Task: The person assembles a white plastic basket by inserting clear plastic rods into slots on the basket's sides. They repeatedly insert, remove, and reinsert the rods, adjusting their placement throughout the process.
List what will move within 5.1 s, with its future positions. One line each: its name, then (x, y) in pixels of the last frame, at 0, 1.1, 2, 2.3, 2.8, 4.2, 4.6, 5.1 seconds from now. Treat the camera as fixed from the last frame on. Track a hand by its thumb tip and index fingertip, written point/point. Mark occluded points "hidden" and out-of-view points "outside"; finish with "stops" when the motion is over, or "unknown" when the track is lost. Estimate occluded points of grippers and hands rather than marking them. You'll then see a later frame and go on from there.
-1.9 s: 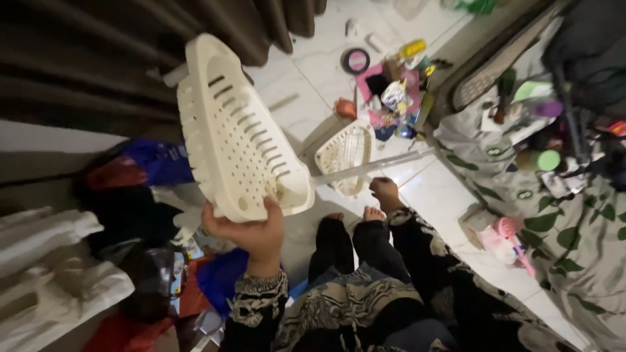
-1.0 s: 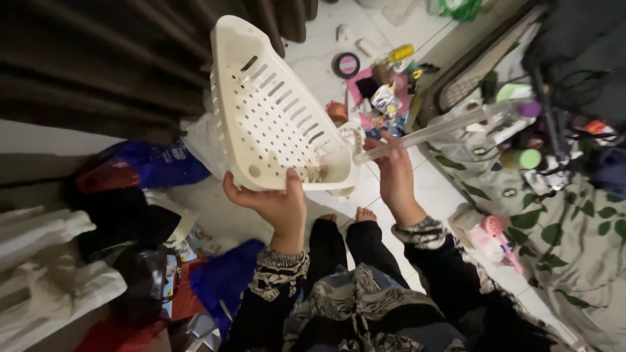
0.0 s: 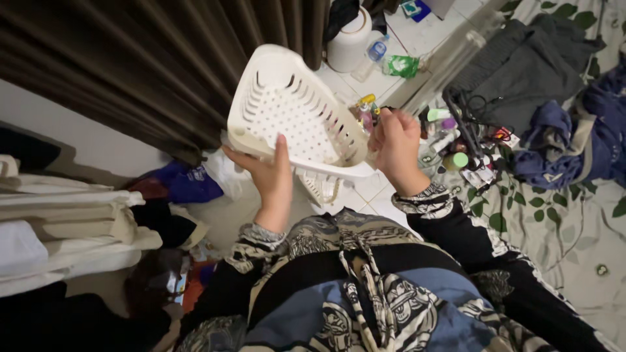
white triangular plastic basket: (293, 119) (322, 141) (309, 133) (308, 118) (340, 144) (307, 121) (320, 114) (337, 96)
clear plastic rod: (430, 88) (408, 106) (408, 83) (414, 83) (410, 82) (411, 93) (380, 121) (377, 135)
left hand: (281, 142)/(226, 147) (353, 197)/(335, 180) (360, 185)/(337, 177) (359, 182)/(333, 179) (362, 196)/(341, 183) (337, 202)/(309, 188) (341, 209)/(320, 189) (314, 197)/(295, 173)
right hand: (387, 112)/(390, 130) (366, 130)/(372, 157) (361, 114)/(366, 132) (357, 123)/(371, 140) (367, 139)/(378, 156) (378, 121)/(381, 136) (360, 136)/(356, 129) (366, 131)/(362, 119)

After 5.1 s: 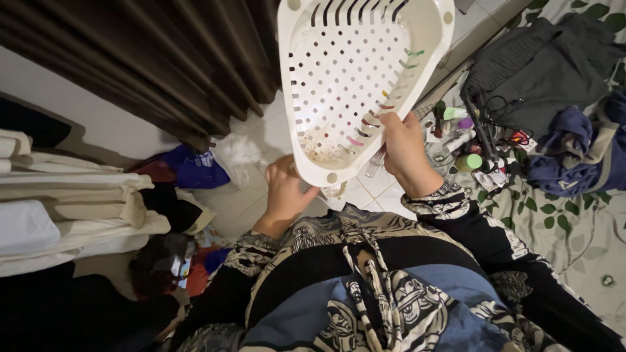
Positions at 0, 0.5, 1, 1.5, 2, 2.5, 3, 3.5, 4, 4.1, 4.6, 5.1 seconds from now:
white triangular plastic basket: (354, 78) (350, 89) (347, 92) (343, 105) (324, 114) (319, 113) (337, 125) (340, 129) (342, 133) (345, 137) (362, 159) (359, 159)
clear plastic rod: (394, 122) (378, 149) (376, 153) (377, 158) (376, 139) (423, 107) (366, 131) (347, 137) (348, 148) (351, 152) (360, 176) (358, 171)
left hand: (323, 183)/(305, 158) (308, 178)/(304, 164) (295, 181)/(294, 179) (249, 200)/(248, 192) (287, 167)/(286, 150) (298, 177)/(287, 151) (301, 178)/(296, 147) (301, 181)/(297, 150) (300, 180)/(297, 149) (302, 180)/(301, 150) (309, 190)/(312, 157) (309, 192)/(310, 158)
right hand: (384, 117)/(379, 104) (375, 122)/(364, 120) (372, 125)/(362, 121) (372, 128)/(367, 119) (358, 139)/(360, 119) (418, 119)/(406, 111) (381, 127)/(361, 120) (379, 135)/(360, 127) (383, 136)/(373, 127) (369, 151)/(360, 135) (370, 186)/(365, 168) (384, 153)/(383, 136)

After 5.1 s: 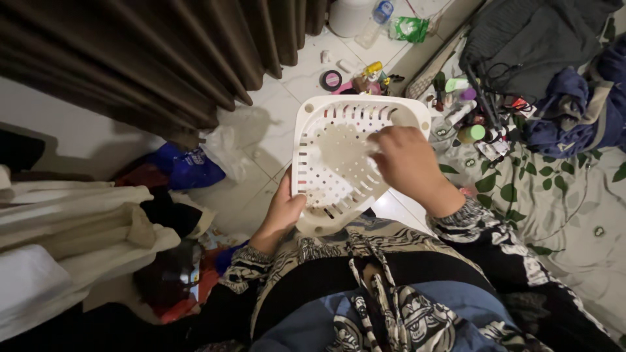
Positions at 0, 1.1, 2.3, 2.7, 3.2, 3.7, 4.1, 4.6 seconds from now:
white triangular plastic basket: (350, 158) (333, 145) (341, 186) (328, 178) (315, 186) (308, 203) (304, 200) (311, 201)
clear plastic rod: (350, 171) (343, 147) (346, 178) (339, 173) (327, 178) (318, 194) (311, 192) (311, 199)
white tiered basket rack: hidden hidden hidden (374, 139) (360, 143) (358, 153) stops
left hand: (302, 196)/(299, 162) (325, 202)/(304, 182) (349, 230)/(329, 223) (346, 214)/(327, 212) (332, 217)/(317, 217) (330, 226)/(315, 230) (327, 215)/(309, 222) (330, 215)/(317, 220)
right hand: (376, 157)/(374, 139) (377, 148)/(387, 130) (371, 182)/(367, 182) (380, 174)/(372, 182) (375, 152)/(375, 144) (365, 154)/(372, 148) (370, 149)/(375, 143) (379, 149)/(382, 141)

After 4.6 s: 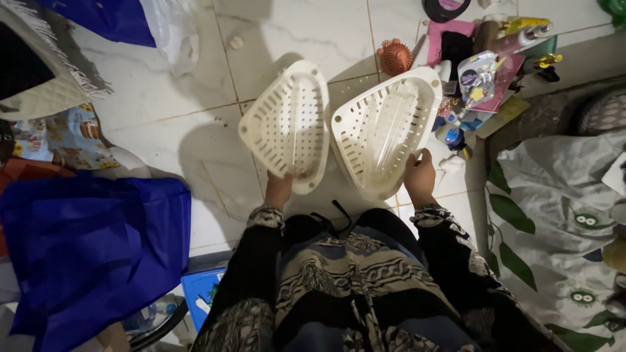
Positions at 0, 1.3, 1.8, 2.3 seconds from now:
white triangular plastic basket: (288, 127) (277, 118) (276, 113) (287, 109)
clear plastic rod: (291, 125) (292, 121) (297, 117) (308, 112)
white tiered basket rack: (384, 130) (380, 76) (380, 84) (380, 84)
left hand: (293, 163)/(275, 151) (279, 160)/(260, 154) (288, 160)/(267, 153) (301, 179)/(282, 170)
right hand: (410, 151)/(421, 145) (399, 77)/(406, 76) (388, 122)/(396, 113) (377, 126)/(393, 112)

